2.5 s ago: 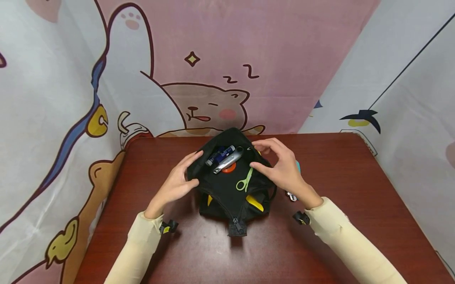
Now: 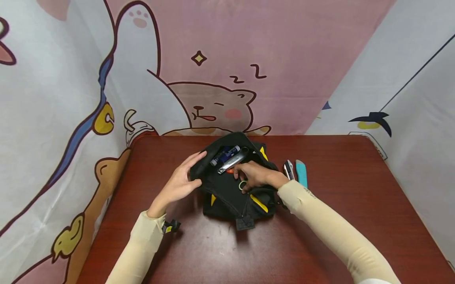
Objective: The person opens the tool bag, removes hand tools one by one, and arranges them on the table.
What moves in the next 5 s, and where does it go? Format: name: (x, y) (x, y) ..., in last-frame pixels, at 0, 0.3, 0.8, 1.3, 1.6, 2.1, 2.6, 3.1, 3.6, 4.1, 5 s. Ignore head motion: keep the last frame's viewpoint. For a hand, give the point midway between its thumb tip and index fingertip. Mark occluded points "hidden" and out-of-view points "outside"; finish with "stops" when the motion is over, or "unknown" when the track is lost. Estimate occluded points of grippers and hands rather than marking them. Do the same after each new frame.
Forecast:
light green scissors: (244, 185) (243, 184) (242, 182) (238, 175) (237, 174) (237, 170) (236, 167) (245, 160) (264, 154) (284, 153) (313, 158)
right hand: (242, 185) (241, 184) (242, 184) (239, 173) (239, 168) (241, 159) (242, 152) (252, 144) (274, 136) (296, 135) (327, 143)

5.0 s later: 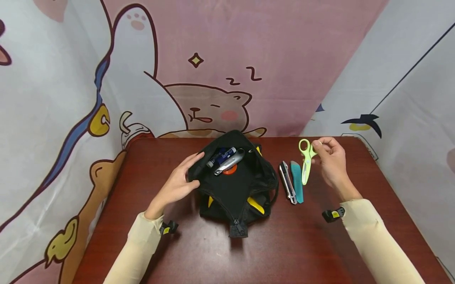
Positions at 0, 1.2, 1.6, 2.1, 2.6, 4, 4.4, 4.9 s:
light green scissors: (307, 159) (317, 178) (314, 181) stops
right hand: (321, 143) (327, 164) (322, 166) (321, 170) (323, 171) (298, 132) (285, 129) (268, 126)

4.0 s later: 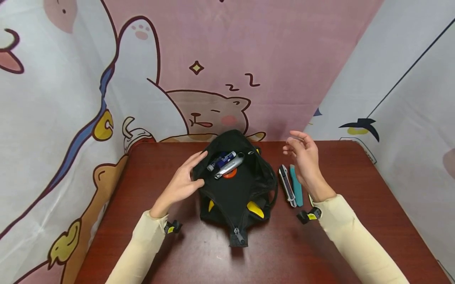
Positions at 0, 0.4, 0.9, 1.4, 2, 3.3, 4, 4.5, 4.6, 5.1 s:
right hand: (295, 135) (283, 132) (266, 129) (246, 135) (232, 148) (228, 165) (230, 170) (229, 170) (229, 169) (228, 165)

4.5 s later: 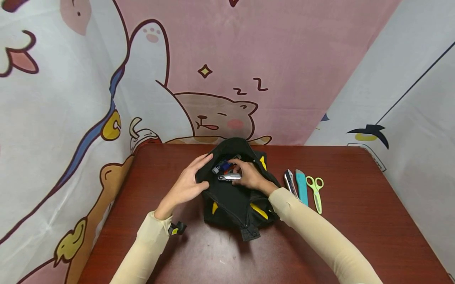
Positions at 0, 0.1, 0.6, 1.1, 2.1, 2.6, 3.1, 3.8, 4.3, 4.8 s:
silver utility knife: (231, 177) (231, 177) (231, 171) (234, 164) (269, 160) (299, 160) (322, 170) (337, 189) (335, 196) (333, 197)
right hand: (234, 173) (234, 172) (233, 168) (236, 162) (271, 153) (303, 152) (328, 164) (342, 184) (339, 188) (337, 190)

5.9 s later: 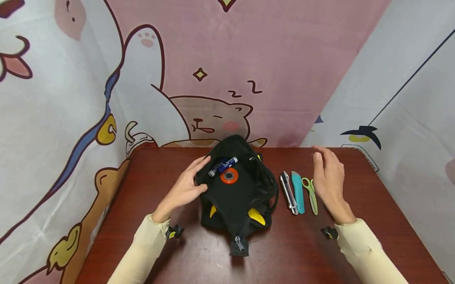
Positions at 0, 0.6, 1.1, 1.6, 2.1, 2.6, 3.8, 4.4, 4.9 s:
right hand: (321, 149) (280, 137) (238, 145) (230, 156) (228, 166) (227, 171) (228, 174) (227, 175) (230, 177)

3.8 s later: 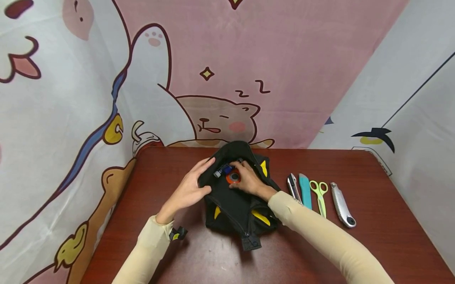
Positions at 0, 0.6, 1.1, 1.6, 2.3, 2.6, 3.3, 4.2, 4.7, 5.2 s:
blue and white glue stick: (230, 168) (232, 170) (236, 171) (236, 172) (237, 172) (239, 171) (258, 160) (311, 160) (338, 169) (348, 178)
right hand: (234, 176) (233, 176) (236, 179) (239, 181) (239, 181) (241, 180) (264, 165) (317, 164) (345, 172) (355, 182)

